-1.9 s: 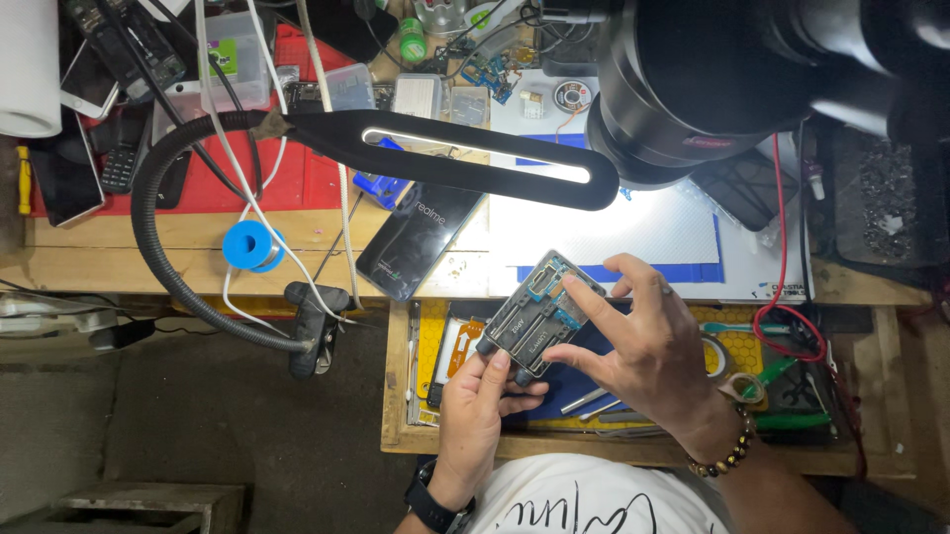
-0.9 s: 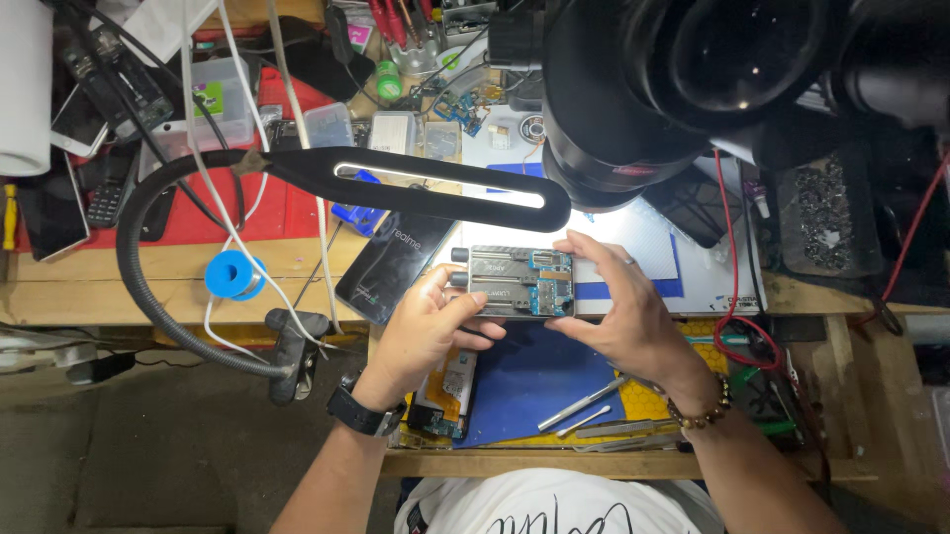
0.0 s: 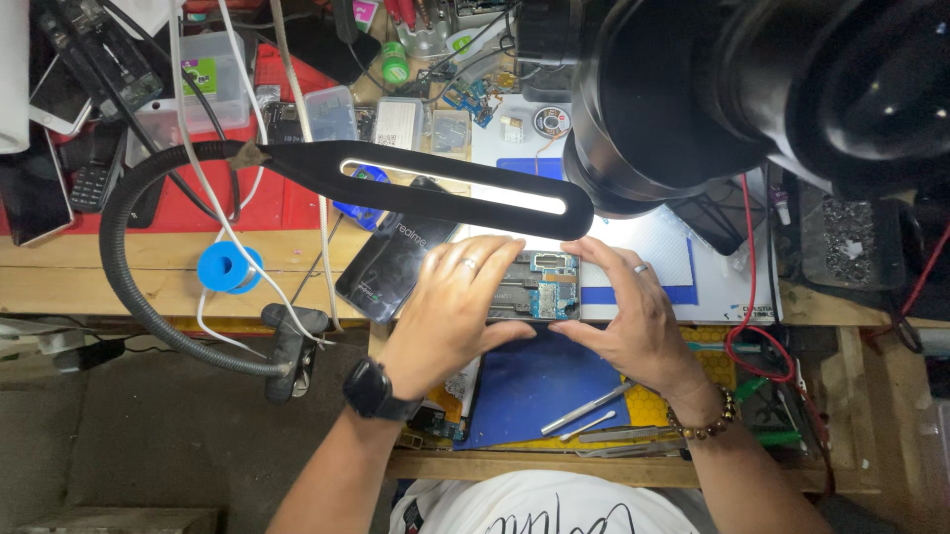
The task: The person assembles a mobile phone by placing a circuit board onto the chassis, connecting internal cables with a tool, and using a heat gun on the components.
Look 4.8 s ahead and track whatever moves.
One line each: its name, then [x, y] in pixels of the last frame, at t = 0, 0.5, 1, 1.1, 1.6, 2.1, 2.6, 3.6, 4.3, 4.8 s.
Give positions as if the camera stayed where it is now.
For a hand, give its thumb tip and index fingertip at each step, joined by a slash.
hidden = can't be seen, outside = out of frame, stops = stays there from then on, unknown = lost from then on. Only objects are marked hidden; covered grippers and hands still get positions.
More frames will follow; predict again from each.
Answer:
left hand: [525, 334]/[519, 246] [522, 323]/[542, 245] [527, 323]/[539, 247] [528, 325]/[540, 247] [527, 333]/[540, 257] [529, 331]/[538, 264] [527, 332]/[534, 259] [533, 333]/[530, 252] stops
right hand: [554, 329]/[579, 238] [549, 332]/[581, 244] [557, 329]/[580, 243] [557, 329]/[581, 243] [560, 331]/[578, 246] [561, 334]/[577, 253] [560, 330]/[584, 249] [554, 345]/[553, 284] [557, 347]/[563, 285] [562, 339]/[594, 259]

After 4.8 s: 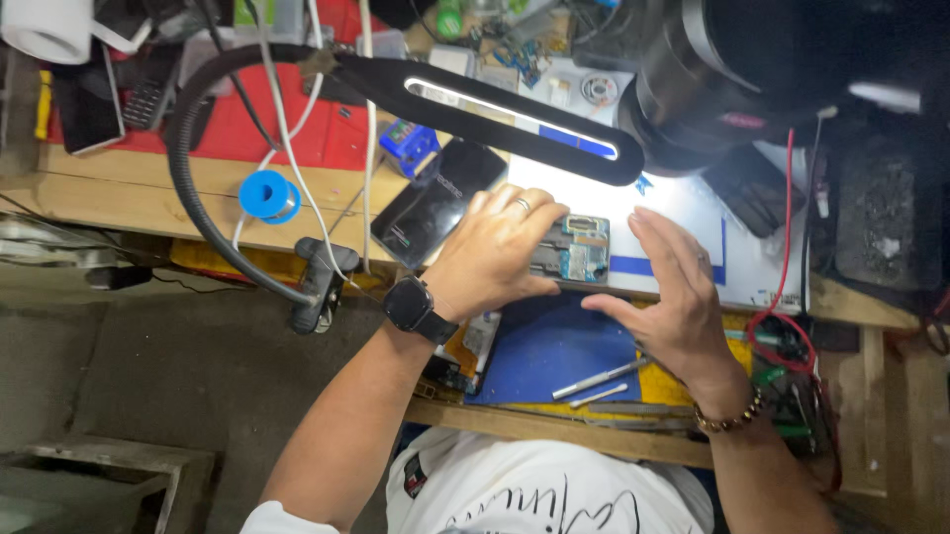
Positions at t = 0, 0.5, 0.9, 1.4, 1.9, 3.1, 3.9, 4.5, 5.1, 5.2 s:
metal holder with blue circuit board: [558, 248] [581, 248] [584, 236] [565, 241] [567, 231] [564, 221] stops
left hand: [552, 290]/[567, 209] [562, 280]/[608, 207] [541, 296]/[541, 223] [543, 300]/[533, 239] [544, 284]/[532, 232] [626, 504]/[652, 497] [592, 468]/[611, 447] [517, 406]/[526, 393] [511, 406]/[514, 391] [510, 406]/[512, 392]
right hand: [588, 302]/[631, 221] [579, 301]/[621, 225] [568, 288]/[632, 232] [566, 299]/[625, 243] [597, 291]/[629, 257] [596, 527]/[597, 502] [625, 516]/[597, 475] [762, 446]/[755, 434] [633, 436]/[641, 422] [633, 423]/[638, 408]

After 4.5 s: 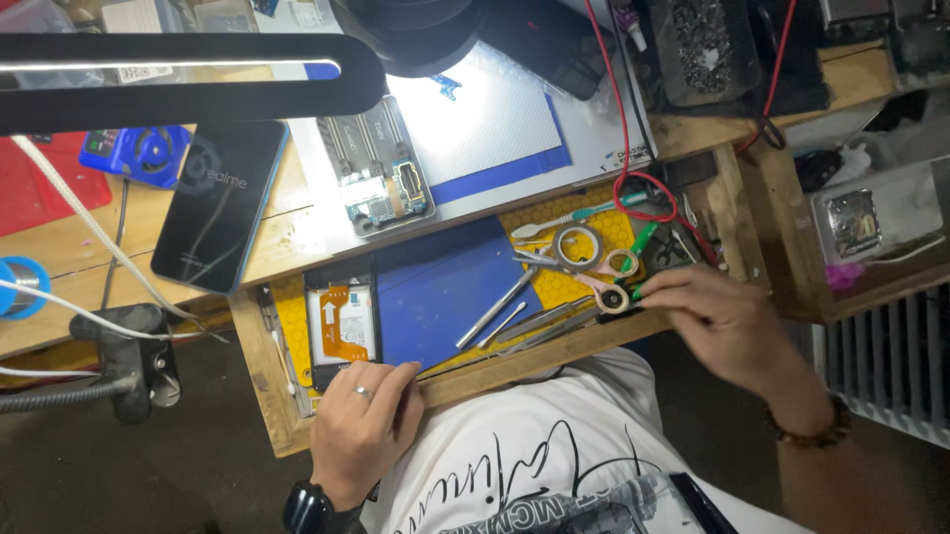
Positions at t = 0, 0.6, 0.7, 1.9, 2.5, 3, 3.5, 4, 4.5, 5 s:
black realme phone: [218, 203] [218, 203] [218, 203] [210, 224] [478, 296] [848, 215] hidden hidden hidden hidden
metal tweezers: [543, 317] [538, 337] [537, 341] [524, 319] [752, 269] [928, 230] [811, 250] [690, 271] [565, 293] [563, 294]
left hand: [411, 380]/[412, 365] [402, 385]/[396, 370] [400, 387]/[394, 373] [265, 285]/[111, 222] [483, 366]/[426, 291] [378, 366]/[369, 325] [389, 365]/[377, 327] [248, 308]/[232, 279] [235, 139]/[222, 126] [143, 9]/outside
right hand: [659, 306]/[650, 298] [542, 349]/[544, 332] [535, 339]/[534, 323] [500, 315]/[520, 307] [517, 340]/[520, 318] [856, 232]/[855, 235] [828, 157]/[823, 157] [668, 257]/[670, 241] [560, 288]/[568, 269] [557, 289]/[569, 274]

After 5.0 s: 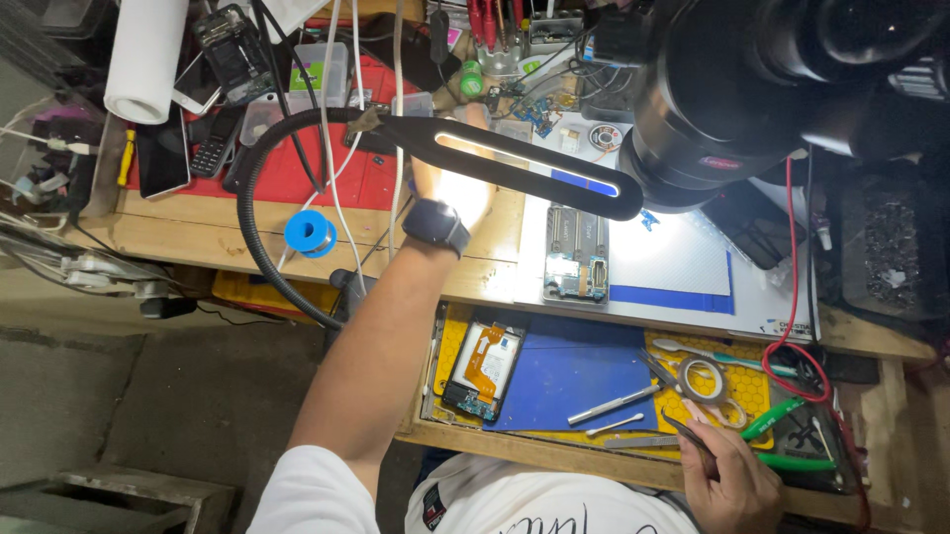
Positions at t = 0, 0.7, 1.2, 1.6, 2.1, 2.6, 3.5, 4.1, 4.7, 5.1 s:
metal tweezers: [690, 438] [692, 442] [690, 441] [684, 439] [683, 433] [573, 343] [592, 335] [560, 363] stops
small clear hinged container: hidden hidden hidden hidden hidden [515, 312] [533, 365] [510, 347] stops
left hand: [478, 138]/[469, 109] [488, 148]/[464, 111] [491, 141]/[463, 111] [499, 163]/[469, 145] [505, 218]/[500, 166] [517, 336]/[498, 285] [527, 397]/[516, 320] [510, 374]/[487, 309] stops
right hand: [681, 434]/[699, 424] [682, 442]/[700, 427] [683, 442]/[701, 426] [680, 442]/[696, 424] [677, 433]/[688, 415] [552, 354]/[557, 321] [566, 328]/[572, 306] [583, 387]/[583, 360] [572, 382]/[572, 357] [575, 382]/[575, 358]

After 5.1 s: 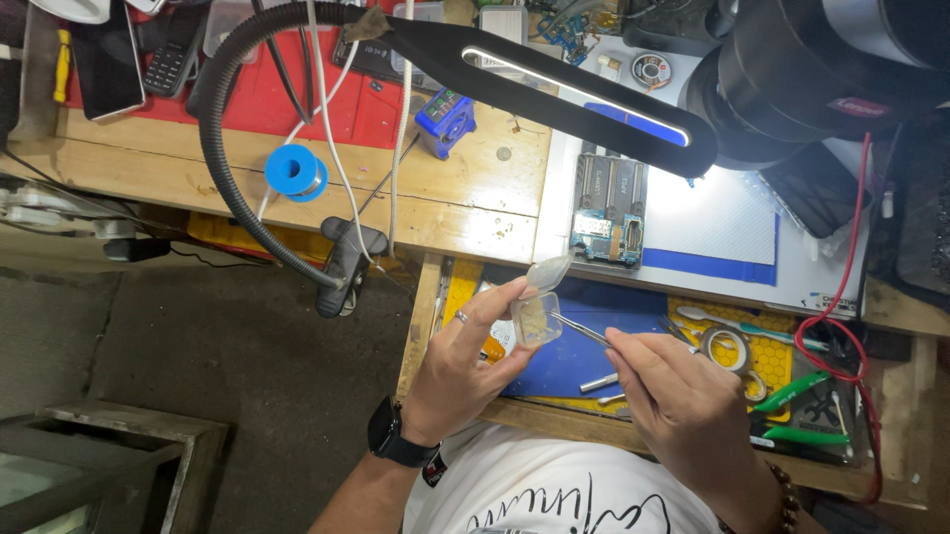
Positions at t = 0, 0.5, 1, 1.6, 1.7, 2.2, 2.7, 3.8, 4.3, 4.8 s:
metal tweezers: [592, 334] [606, 334] [686, 255] [683, 270] [682, 269] [679, 264] [689, 271] [706, 278] [692, 270] [684, 271]
small clear hinged container: [536, 317] [530, 314] [495, 191] [498, 190] [497, 189] [498, 188] [498, 188] [498, 188] [498, 188] hidden
black heat gun: hidden hidden hidden hidden hidden hidden hidden hidden [389, 203] [518, 183]
left hand: [536, 348]/[520, 281] [531, 342]/[501, 266] [507, 217]/[492, 185] [510, 215]/[501, 197] [510, 214]/[500, 196] [537, 253]/[504, 208] outside outside [436, 313]/[396, 144] [574, 233]/[545, 201]
right hand: [612, 360]/[615, 333] [628, 355]/[630, 331] [706, 283]/[700, 263] [698, 280]/[698, 269] [696, 280]/[696, 270] [695, 279]/[698, 267] [699, 283]/[699, 268] [709, 286]/[714, 273] [703, 282]/[706, 268] [698, 283]/[701, 271]

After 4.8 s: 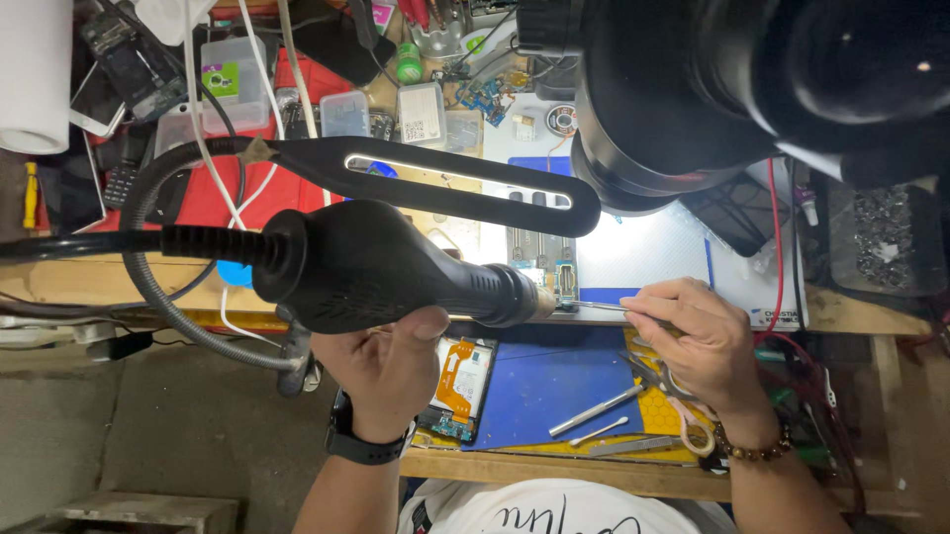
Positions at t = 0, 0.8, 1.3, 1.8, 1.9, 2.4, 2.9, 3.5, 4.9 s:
black heat gun: [393, 271] [409, 276] [409, 275] [412, 270] [415, 274] [413, 280] [413, 279] [407, 283] [397, 284]
left hand: [445, 312]/[430, 279] [467, 324]/[439, 295] [474, 321]/[442, 288] [476, 320]/[445, 293] [475, 322]/[445, 298] [479, 327]/[453, 291] [475, 322]/[450, 294] [469, 330]/[440, 293] [464, 330]/[436, 299]

